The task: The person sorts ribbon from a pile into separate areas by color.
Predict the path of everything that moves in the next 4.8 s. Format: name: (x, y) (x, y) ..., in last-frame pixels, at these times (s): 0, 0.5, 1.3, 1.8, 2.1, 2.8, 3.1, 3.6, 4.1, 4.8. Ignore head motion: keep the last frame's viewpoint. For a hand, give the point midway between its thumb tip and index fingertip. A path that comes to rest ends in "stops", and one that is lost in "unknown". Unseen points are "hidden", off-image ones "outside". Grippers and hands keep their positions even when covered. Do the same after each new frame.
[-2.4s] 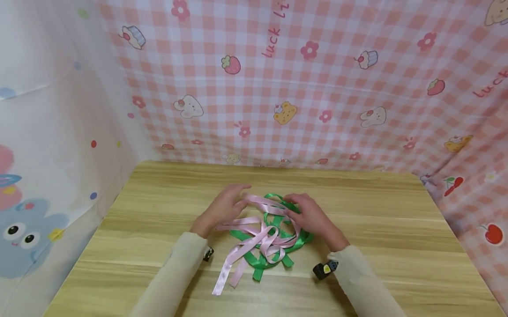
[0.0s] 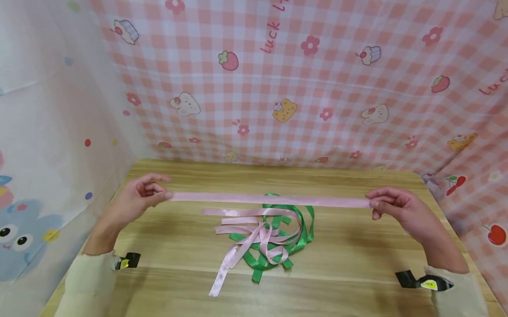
pink satin ribbon: (271, 200) (273, 199) (274, 183) stops
pink satin ribbon: (279, 212) (279, 212) (279, 212) (279, 212) (279, 212) (279, 212) (279, 212) (272, 218) (272, 232) (276, 224)
left hand: (175, 187) (175, 192) (184, 177) (183, 177) (183, 178) (204, 185) (239, 194) (258, 212) (259, 223) (259, 208)
right hand: (363, 198) (371, 195) (359, 183) (358, 184) (359, 183) (317, 186) (284, 201) (279, 215) (282, 231) (290, 228)

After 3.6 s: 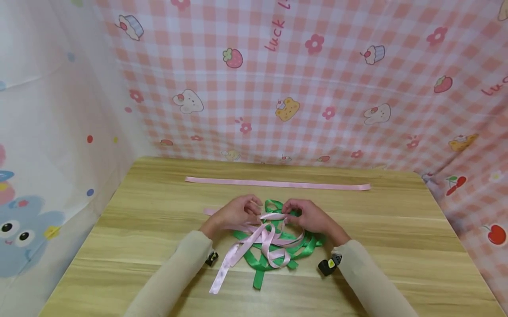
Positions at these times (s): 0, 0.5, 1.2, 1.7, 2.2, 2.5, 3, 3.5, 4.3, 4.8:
pink satin ribbon: (274, 217) (275, 230) (279, 222) (271, 200) (268, 200) (272, 202) (276, 208) (277, 214) (278, 210) (275, 201)
left hand: (260, 210) (261, 222) (262, 206) (233, 181) (207, 188) (201, 192) (192, 194) (184, 199) (176, 200) (178, 190)
right hand: (281, 214) (284, 230) (293, 226) (300, 212) (324, 202) (342, 201) (360, 211) (373, 216) (373, 205) (365, 197)

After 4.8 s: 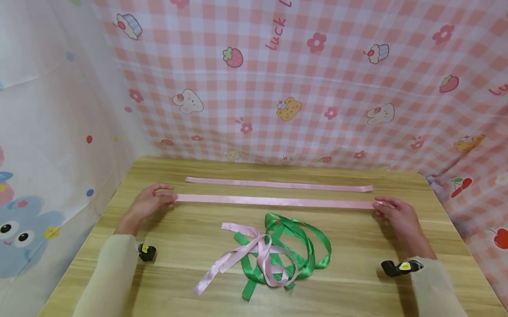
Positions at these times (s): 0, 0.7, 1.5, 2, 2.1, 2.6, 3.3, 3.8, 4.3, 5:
pink satin ribbon: (276, 202) (277, 191) stops
left hand: (178, 191) (183, 182) (184, 181) (185, 181) (185, 181) (185, 181) (181, 179) (225, 196) (258, 233) (256, 224)
right hand: (367, 198) (369, 187) (368, 188) (367, 188) (367, 188) (368, 188) (372, 190) (311, 204) (271, 233) (257, 232)

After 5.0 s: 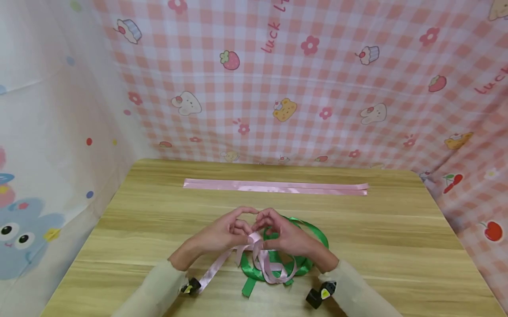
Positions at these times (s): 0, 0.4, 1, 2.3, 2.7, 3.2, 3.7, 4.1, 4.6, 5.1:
pink satin ribbon: (256, 239) (256, 235) (264, 214) (278, 210) (279, 212) (282, 214) (282, 213) (280, 210) (277, 197) (277, 194)
left hand: (254, 222) (251, 213) (232, 196) (196, 199) (185, 200) (176, 199) (176, 200) (177, 198) (182, 188) (183, 184)
right hand: (256, 230) (265, 234) (297, 209) (362, 206) (378, 210) (392, 213) (390, 212) (380, 206) (370, 195) (366, 192)

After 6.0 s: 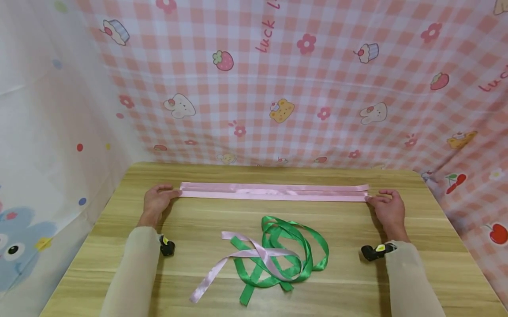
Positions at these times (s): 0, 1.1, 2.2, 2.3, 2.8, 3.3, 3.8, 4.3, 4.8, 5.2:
pink satin ribbon: (279, 276) (279, 276) (279, 276) (279, 276) (274, 269) (277, 257) (279, 251) (275, 237) (274, 232) (275, 227)
left hand: (180, 188) (178, 187) (249, 232) (257, 240) (273, 262) (271, 248) (265, 236) (237, 219) (212, 220) (196, 214)
right hand: (365, 193) (366, 193) (285, 258) (280, 265) (277, 272) (277, 258) (293, 238) (314, 232) (337, 226) (352, 221)

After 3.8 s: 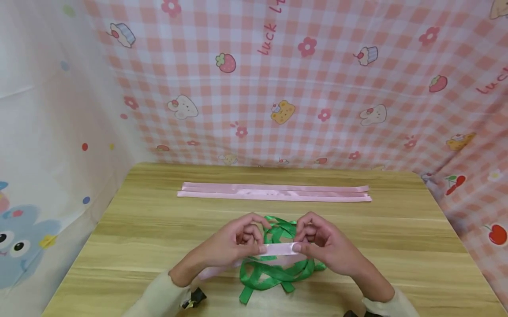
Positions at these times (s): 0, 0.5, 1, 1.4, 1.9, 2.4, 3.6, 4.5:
pink satin ribbon: (279, 249) (276, 235) (275, 230) (276, 225) (277, 220) (279, 224) (276, 207) (275, 201)
left hand: (266, 235) (238, 218) (214, 218) (199, 212) (180, 206) (169, 209) (175, 195) (183, 191)
right hand: (294, 237) (314, 230) (337, 225) (352, 220) (376, 217) (389, 219) (370, 201) (367, 197)

